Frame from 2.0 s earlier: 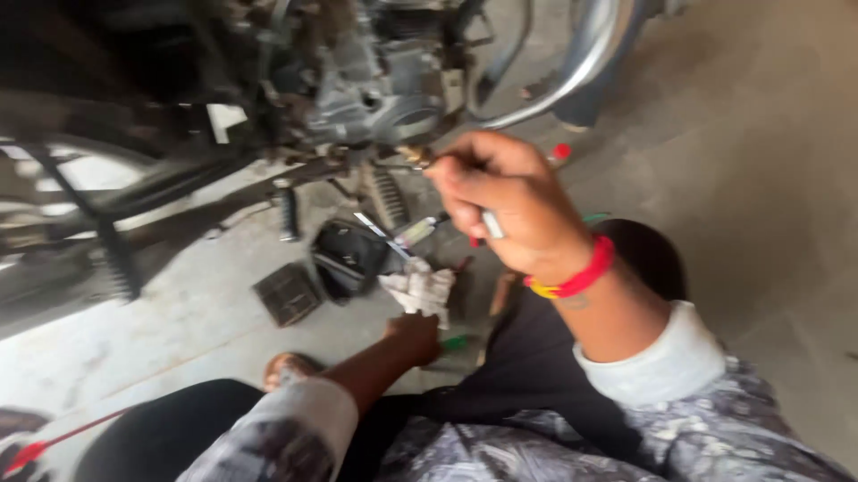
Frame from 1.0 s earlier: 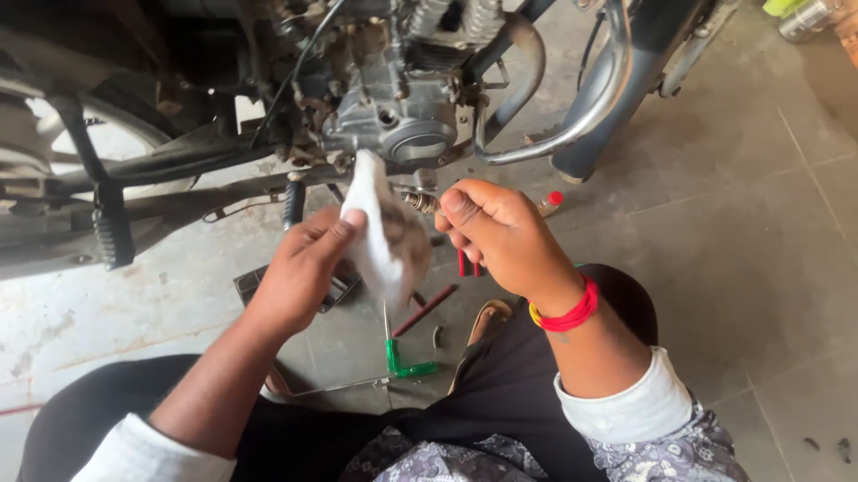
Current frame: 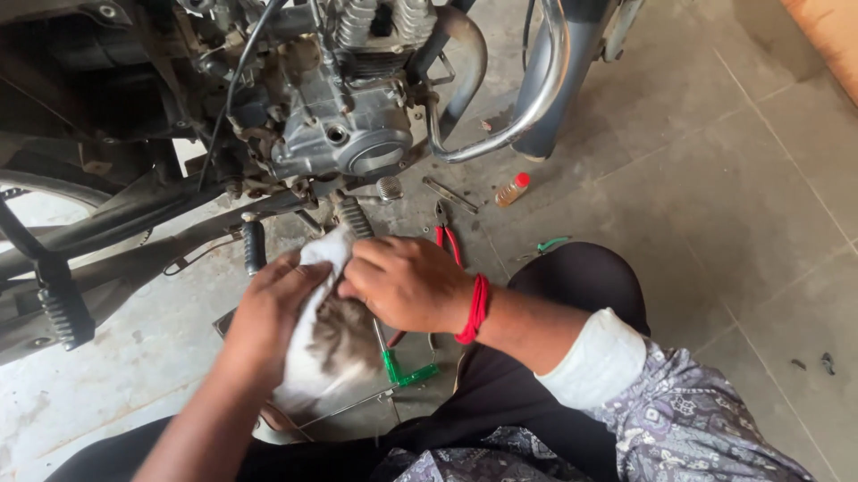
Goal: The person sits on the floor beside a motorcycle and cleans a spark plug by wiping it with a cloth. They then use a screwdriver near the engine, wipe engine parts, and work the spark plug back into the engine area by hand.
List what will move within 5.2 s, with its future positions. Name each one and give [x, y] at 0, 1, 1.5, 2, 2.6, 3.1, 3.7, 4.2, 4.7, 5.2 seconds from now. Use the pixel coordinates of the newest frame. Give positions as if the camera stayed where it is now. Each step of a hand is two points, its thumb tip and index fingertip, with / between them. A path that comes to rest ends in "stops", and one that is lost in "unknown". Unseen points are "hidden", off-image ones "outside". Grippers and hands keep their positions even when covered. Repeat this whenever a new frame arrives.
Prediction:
spark plug: hidden [336, 251] [354, 255] [375, 256] [374, 261] [288, 229] [261, 228] [303, 246] [318, 259] [310, 267]
stained white cloth: [330, 328] [252, 279] [260, 303] [302, 320] [297, 294] [308, 281] [425, 114] [402, 111] [418, 117] [414, 101]
left hand: [314, 269]/[325, 268] [224, 240]/[234, 223] [266, 256]/[285, 234] [306, 272]/[322, 254] [361, 296]/[354, 242] [291, 242]/[292, 231] [262, 236]/[267, 225] [304, 253]/[308, 249] [316, 265]/[316, 256] [311, 277]/[316, 276]
right hand: [341, 283]/[367, 276] [345, 261]/[361, 251] [370, 253]/[381, 242] [394, 264]/[382, 269] [403, 258]/[386, 280] [344, 301]/[357, 281] [489, 37]/[492, 34] [382, 110]/[394, 81] [402, 93]/[402, 77] [390, 85]/[391, 58]

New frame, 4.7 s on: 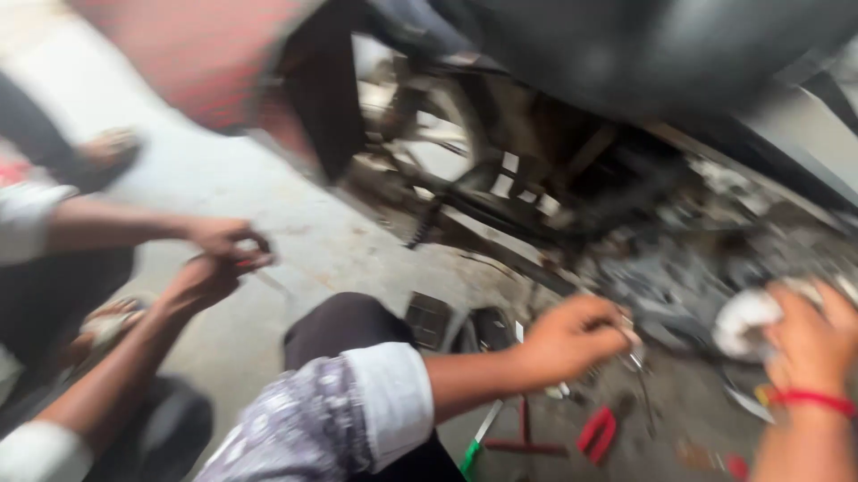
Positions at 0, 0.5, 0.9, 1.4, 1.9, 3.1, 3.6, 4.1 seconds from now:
spark plug: [630, 337] [624, 337] [635, 362] [648, 379] [632, 399] [629, 416] stops
stained white cloth: [757, 319] [773, 309] [769, 350] [611, 345] stops
left hand: [628, 340]/[627, 333] [619, 343]/[619, 345] [632, 353]/[631, 360] [645, 362]/[645, 369] [634, 384]/[630, 394] [629, 403]/[636, 413] [624, 404]/[633, 412] [627, 407]/[622, 408]
right hand: [773, 296]/[785, 286] [795, 290]/[820, 277] [834, 359]/[823, 344] [806, 305]/[821, 303] [824, 293]/outside [846, 293]/outside [840, 287]/outside [826, 287]/outside

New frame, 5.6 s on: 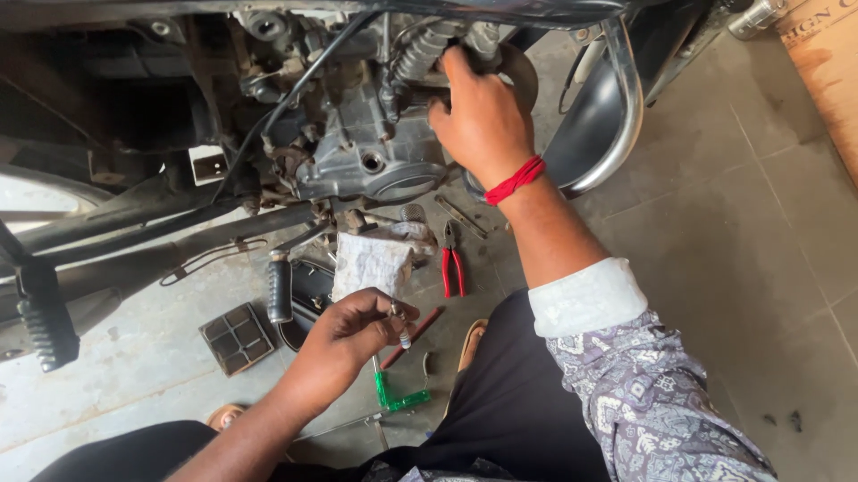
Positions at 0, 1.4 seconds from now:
right hand: [432, 100]/[441, 68] [423, 145]/[441, 122]

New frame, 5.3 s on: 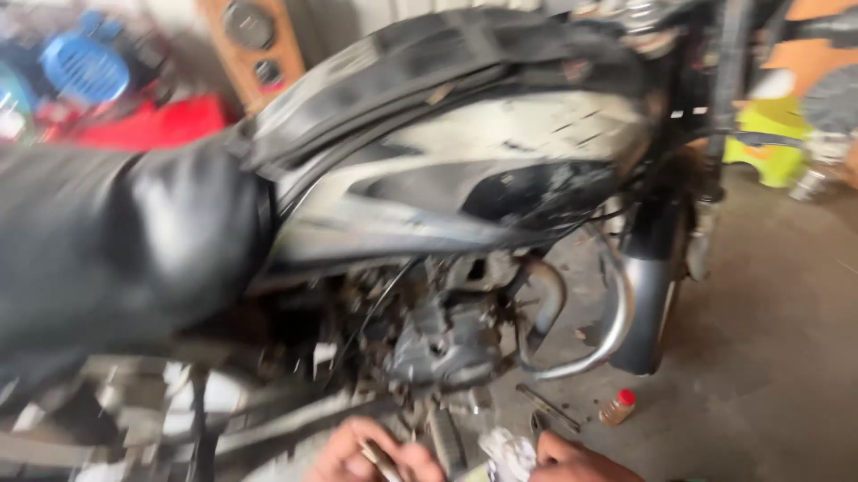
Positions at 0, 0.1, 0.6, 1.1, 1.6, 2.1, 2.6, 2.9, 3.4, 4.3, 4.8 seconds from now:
spark plug: [381, 463] [386, 461] [403, 451] [414, 461] [422, 464] [434, 467] [434, 460] [426, 448] [446, 445] [429, 383] [437, 376]
stained white cloth: [507, 458] outside [479, 372] [471, 305] [468, 307] [469, 305] [484, 316] [513, 405] [499, 428] [484, 429] [469, 393]
metal tube socket spanner: hidden hidden [535, 355] hidden hidden hidden [523, 326] hidden hidden hidden [526, 358]
left hand: [351, 460]/[372, 458] [336, 474]/[359, 472] [396, 448]/[415, 439] [407, 456]/[424, 452] [415, 456]/[434, 454] [429, 463]/[445, 458] [427, 456]/[444, 450] [422, 445]/[434, 436] [432, 434]/[448, 430] [452, 386]/[456, 383] [435, 386]/[452, 373]
right hand: outside outside [517, 306]/[510, 313] [458, 271]/[475, 252] [473, 263]/[469, 248] [478, 281]/[480, 242] [505, 298]/[495, 252] [556, 354]/[515, 308] [492, 402]/[508, 396] [502, 386]/[507, 383] [512, 375]/[509, 364]

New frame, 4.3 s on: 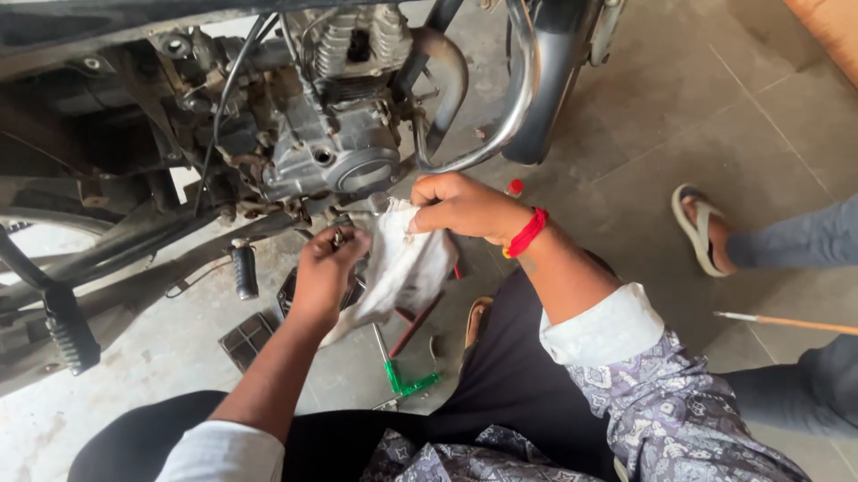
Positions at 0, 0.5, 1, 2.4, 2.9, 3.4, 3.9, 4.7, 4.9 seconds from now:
stained white cloth: [402, 265] [386, 229] [414, 276] [392, 135] [343, 113] [347, 158] [372, 217] [347, 199] [354, 206]
metal tube socket spanner: hidden [442, 195] hidden hidden hidden [388, 155] [437, 203] hidden hidden
left hand: [363, 240]/[366, 237] [345, 244]/[361, 228] [331, 329]/[330, 329] [369, 113]/[361, 119] [373, 117]/[346, 64] [360, 184]/[347, 184] [349, 174]/[355, 189] [348, 122]/[338, 109] [339, 134]/[328, 123]
right hand: [416, 227]/[421, 224] [425, 214]/[421, 204] [430, 270]/[419, 254] [410, 93]/[410, 83] [391, 108]/[391, 78] [385, 157]/[385, 150] [390, 190]/[376, 184] [355, 134]/[358, 134] [360, 138]/[366, 144]

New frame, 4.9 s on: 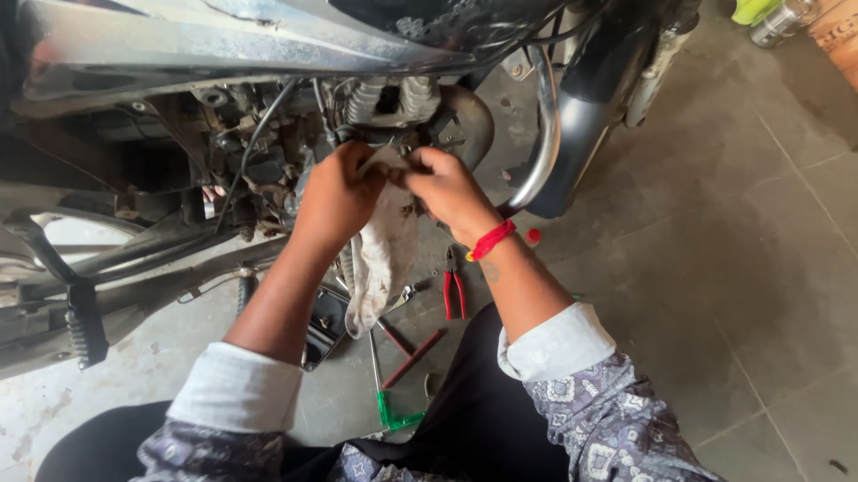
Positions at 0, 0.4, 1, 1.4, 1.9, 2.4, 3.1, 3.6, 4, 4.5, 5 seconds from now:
stained white cloth: [383, 238] [347, 327] [322, 478] [328, 436] [341, 368] [429, 232] [427, 193] [400, 134] [408, 129] [397, 110] [386, 106]
green-handled screwdriver: [378, 382] [378, 382] [378, 382] [401, 373] [422, 376] hidden hidden hidden hidden hidden [147, 139]
left hand: [380, 170]/[371, 157] [334, 420]/[339, 413] [338, 456]/[330, 452] [334, 401]/[331, 390] [340, 333]/[341, 338] [407, 160]/[412, 162] [409, 105]/[413, 97] [399, 147]/[376, 134] [406, 138]/[400, 133] [385, 110]/[376, 85] [397, 111]/[374, 124]
right hand: [399, 174]/[404, 180] [412, 302]/[415, 304] [410, 304]/[411, 301] [396, 386]/[409, 385] [406, 343]/[412, 341] [587, 260]/[595, 257] [507, 202]/[516, 190] [477, 195]/[485, 181] [486, 193]/[496, 184] [490, 176]/[495, 171] [477, 164]/[481, 157]

